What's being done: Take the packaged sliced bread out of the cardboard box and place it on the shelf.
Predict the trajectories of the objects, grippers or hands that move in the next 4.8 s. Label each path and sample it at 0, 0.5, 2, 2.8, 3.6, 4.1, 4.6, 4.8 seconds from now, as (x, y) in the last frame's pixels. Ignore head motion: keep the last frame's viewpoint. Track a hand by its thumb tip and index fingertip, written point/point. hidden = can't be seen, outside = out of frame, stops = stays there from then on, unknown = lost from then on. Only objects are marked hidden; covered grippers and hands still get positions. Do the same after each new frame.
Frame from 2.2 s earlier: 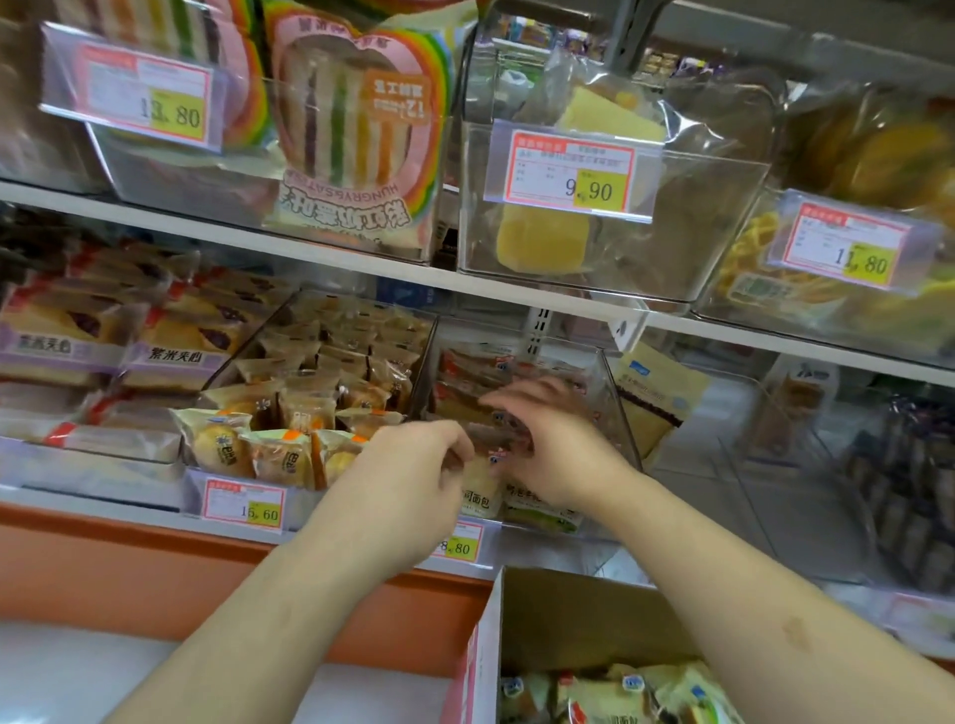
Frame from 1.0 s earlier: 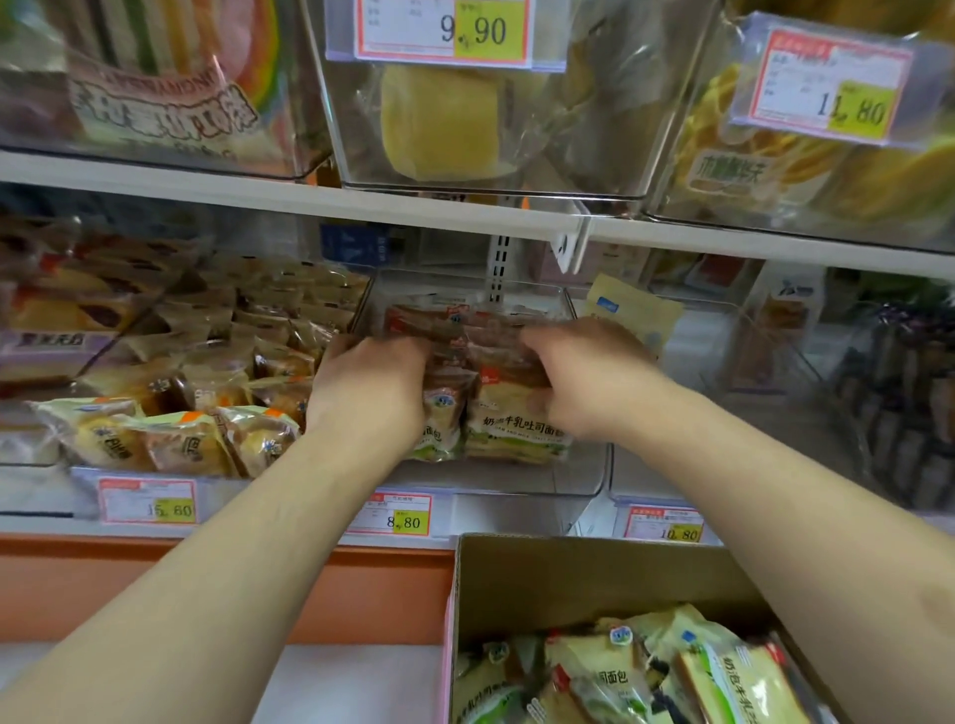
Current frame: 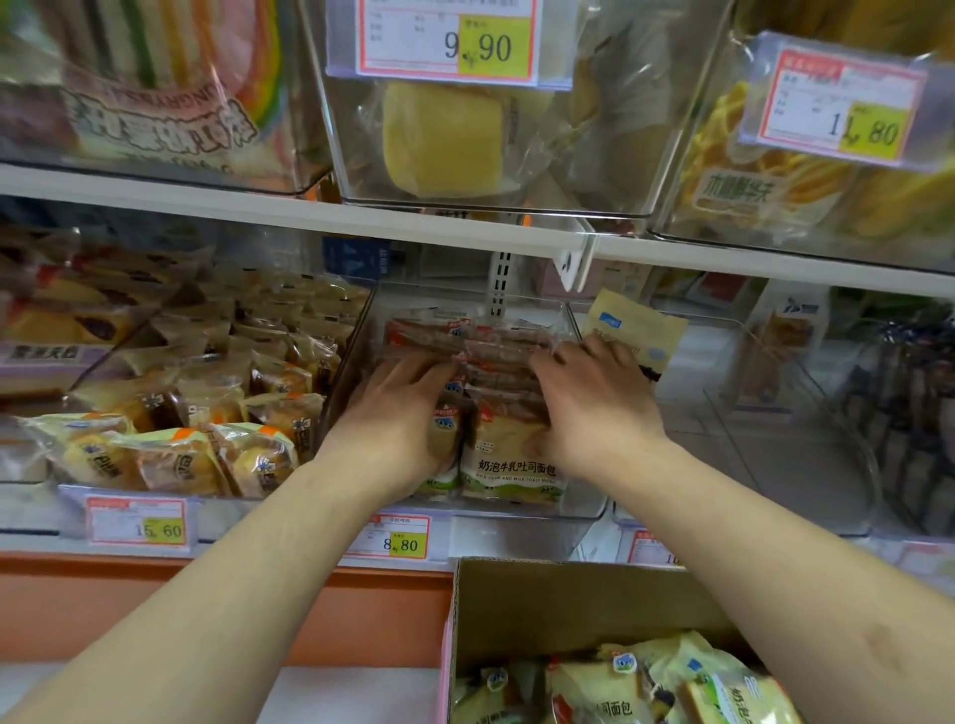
packaged sliced bread: (436, 448) (438, 436) (400, 435) stops
packaged sliced bread: (597, 694) (597, 694) outside outside (555, 432) (519, 473) (513, 487) (513, 487)
left hand: (453, 457)/(457, 357) (441, 431)/(442, 358) outside/(584, 636) (542, 687)/(512, 559) (521, 439)/(515, 392) (489, 457)/(457, 432) (573, 539)/(536, 446) outside/(671, 631)
right hand: (523, 446)/(536, 365) (543, 455)/(531, 366) outside/(646, 716) outside (607, 436)/(602, 375) (575, 462)/(574, 420) (744, 570)/(743, 515) outside

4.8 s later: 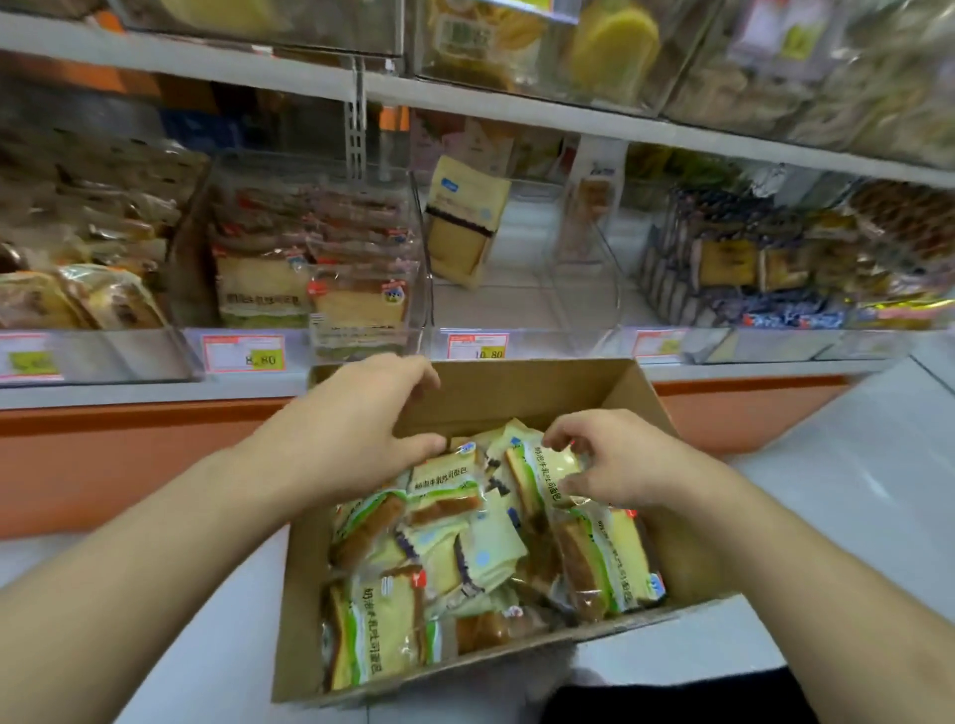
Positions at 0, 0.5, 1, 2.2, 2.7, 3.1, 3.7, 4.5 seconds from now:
packaged sliced bread: (609, 560) (605, 552) (508, 437) (249, 210) (261, 243) (257, 287) (272, 299) (284, 311)
left hand: (452, 434)/(445, 372) (477, 506)/(470, 470) (469, 415)/(444, 365) (120, 226)/(96, 188) (158, 240)/(127, 172) (205, 280)/(199, 205) (202, 279)/(230, 237) (223, 289)/(248, 275)
right hand: (560, 486)/(543, 450) (588, 542)/(578, 507) (494, 390)/(493, 388) (265, 233)/(274, 184) (286, 249)/(275, 209) (284, 284)/(247, 246) (275, 304)/(278, 264) (365, 321)/(368, 267)

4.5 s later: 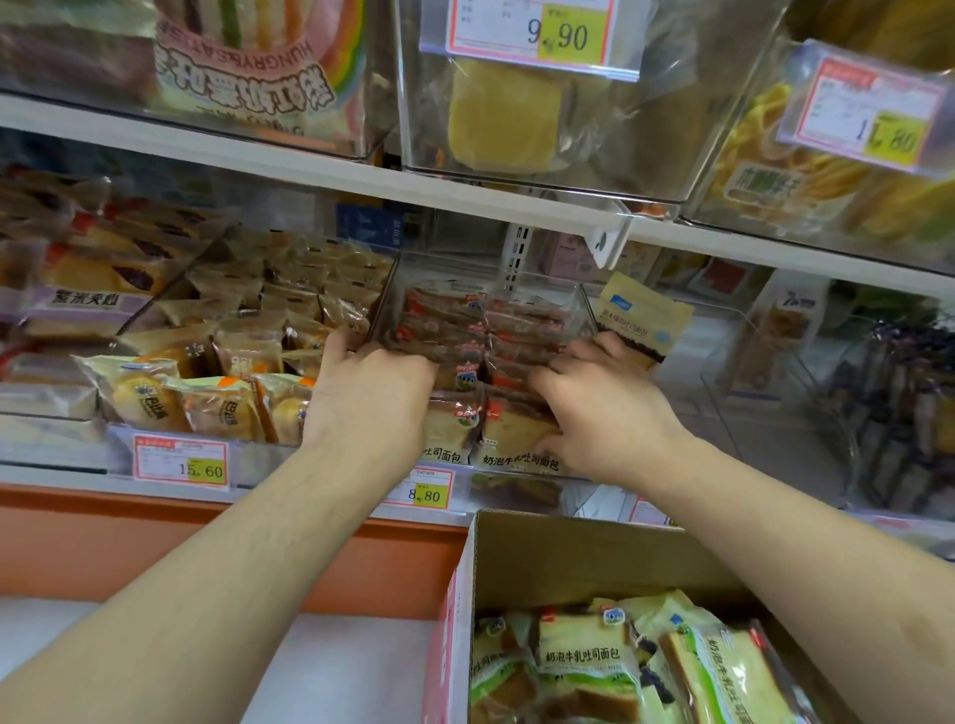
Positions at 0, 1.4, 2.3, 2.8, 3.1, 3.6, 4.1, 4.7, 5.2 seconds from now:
packaged sliced bread: (519, 437) (546, 423) stops
packaged sliced bread: (445, 430) (421, 424) stops
packaged sliced bread: hidden outside outside (603, 425) (556, 428) (535, 465) (538, 466) stops
left hand: (398, 406)/(423, 392) outside/(666, 703) (647, 707)/(640, 662) (541, 444)/(550, 398) (519, 419)/(504, 364) (501, 448)/(506, 398) (517, 438)/(515, 413) (572, 507)/(562, 433) outside/(703, 619)
right hand: (535, 456)/(544, 394) outside (746, 621)/(686, 603) (624, 457)/(647, 400) (566, 440)/(570, 392) (560, 452)/(565, 422) (566, 452)/(570, 432) (699, 499)/(691, 471) (738, 709)/(780, 664)

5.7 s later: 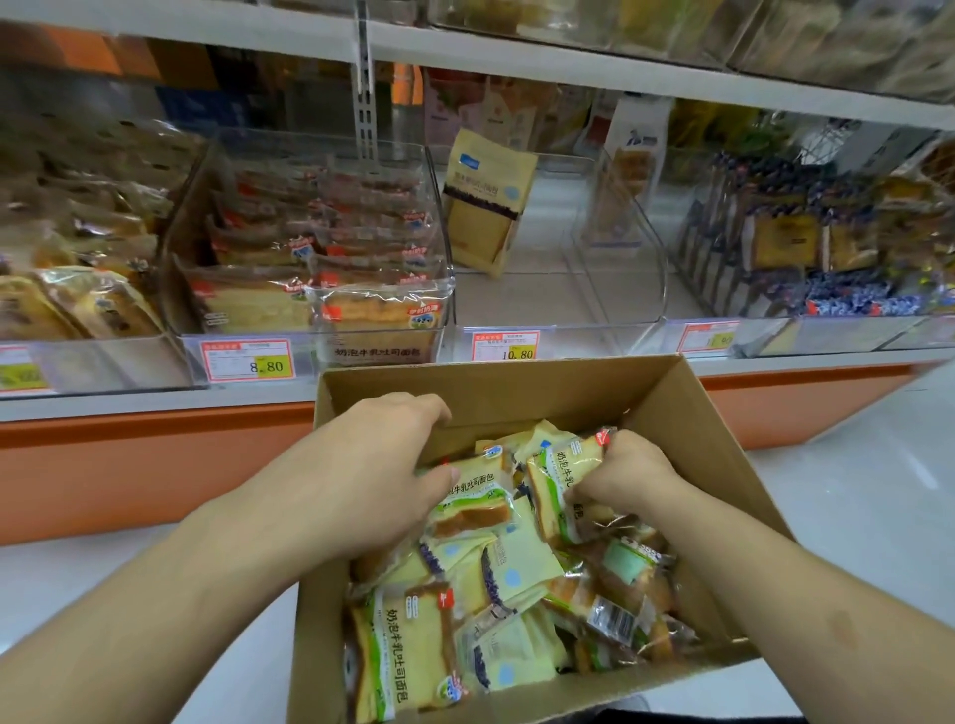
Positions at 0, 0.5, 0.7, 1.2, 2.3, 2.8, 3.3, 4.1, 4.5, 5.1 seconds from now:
packaged sliced bread: (573, 485) (538, 440) (426, 377) (209, 248) (263, 292) (279, 305) (283, 314) (236, 313) stops
packaged sliced bread: (404, 649) (404, 649) (404, 649) (404, 649) (404, 649) (404, 649) (404, 649) (404, 649) (387, 660) (408, 658)
left hand: (466, 455)/(459, 393) (378, 409)/(372, 366) (257, 341)/(264, 316) (69, 266)/(106, 238) (194, 276)/(203, 251) (233, 292)/(249, 267) (219, 320)/(263, 298) (307, 357)/(332, 293) (354, 484)/(380, 426) (368, 475)/(379, 443)
right hand: (558, 499)/(598, 465) (540, 458)/(569, 410) (419, 408)/(461, 349) (229, 273)/(210, 196) (275, 300)/(275, 255) (290, 304)/(287, 266) (366, 302)/(355, 275) (433, 422)/(424, 383) (421, 650)/(412, 579) (442, 629)/(441, 619)

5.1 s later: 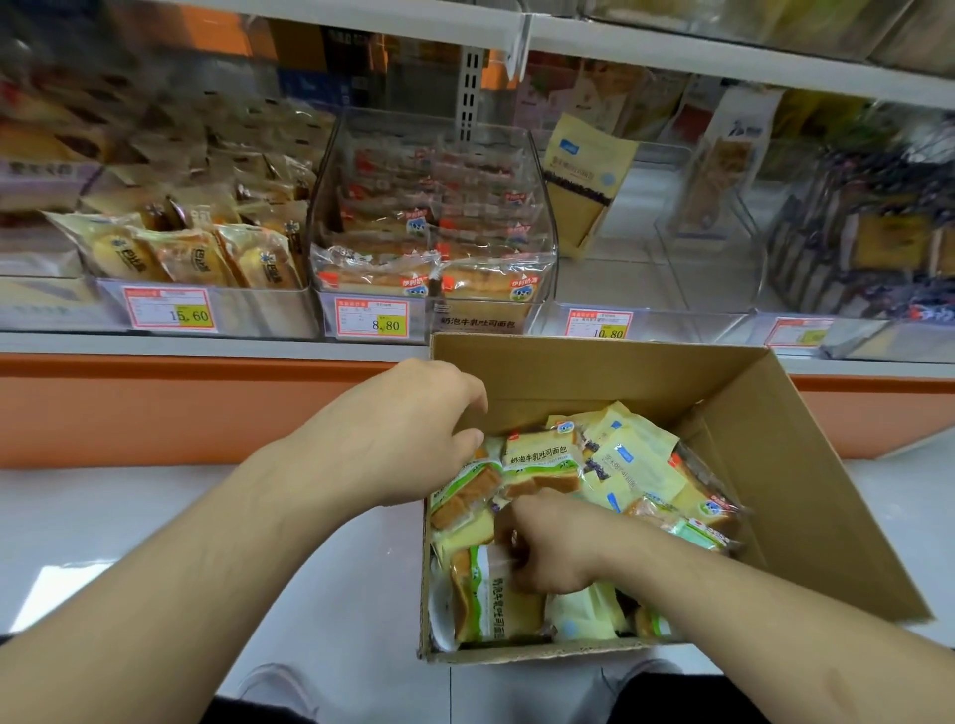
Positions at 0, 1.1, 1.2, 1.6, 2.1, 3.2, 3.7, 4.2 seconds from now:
packaged sliced bread: (495, 593) (443, 199) (420, 157) (392, 114) (388, 134) (401, 149) stops
packaged sliced bread: (540, 460) (540, 460) (540, 460) hidden hidden (540, 462) (551, 458) (596, 406)
left hand: (486, 423)/(491, 398) (410, 229)/(408, 213) (399, 185)/(386, 162) (365, 154)/(349, 104) (377, 171)/(349, 113) (525, 434)/(523, 395) (528, 422)/(527, 397) (557, 365)/(545, 400)
right hand: (523, 575)/(521, 567) (470, 287)/(527, 192) (449, 237)/(502, 146) (406, 160)/(423, 130) (423, 184)/(426, 128) (570, 513)/(552, 445) (587, 466)/(573, 452) (649, 411)/(643, 391)

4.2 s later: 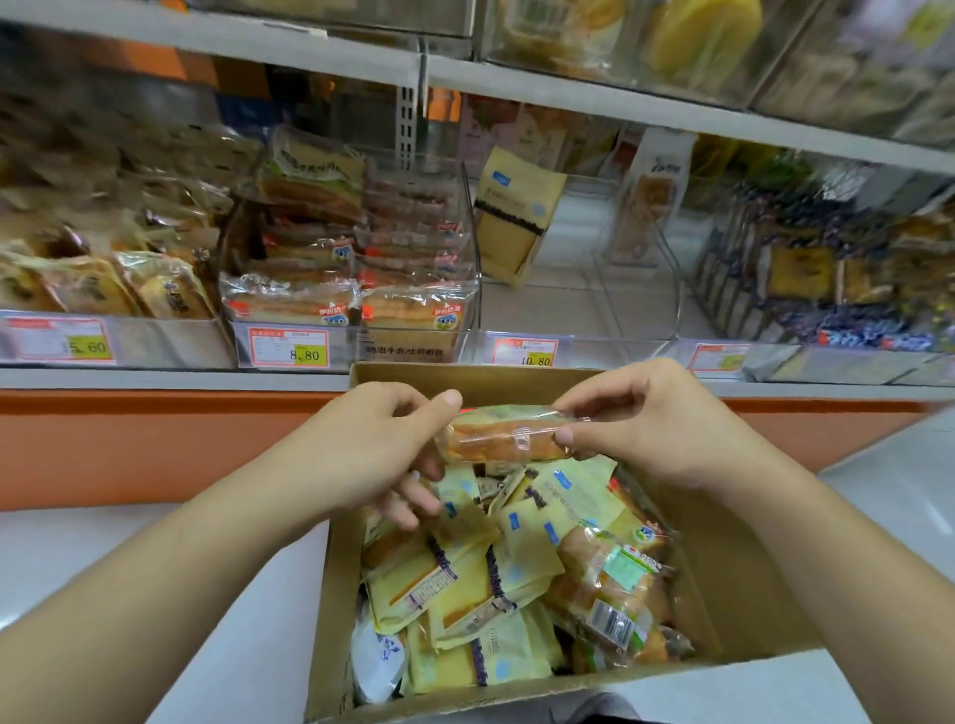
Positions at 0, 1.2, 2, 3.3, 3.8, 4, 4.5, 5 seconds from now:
packaged sliced bread: (507, 434) (400, 184) (402, 184) (411, 187) stops
packaged sliced bread: hidden hidden hidden (399, 519) (435, 494) (463, 430) (421, 314) (291, 226)
left hand: (463, 395)/(455, 429) (343, 184)/(343, 118) (344, 221)/(330, 153) (375, 446)/(366, 360) (378, 410)/(371, 395) (398, 373)/(386, 439) (385, 344)/(360, 276) (259, 242)/(245, 208)
right hand: (561, 439)/(554, 418) (405, 211)/(417, 154) (379, 194)/(385, 146) (428, 528)/(401, 509) (470, 495)/(450, 462) (525, 462)/(508, 408) (450, 401)/(459, 304) (310, 257)/(311, 211)

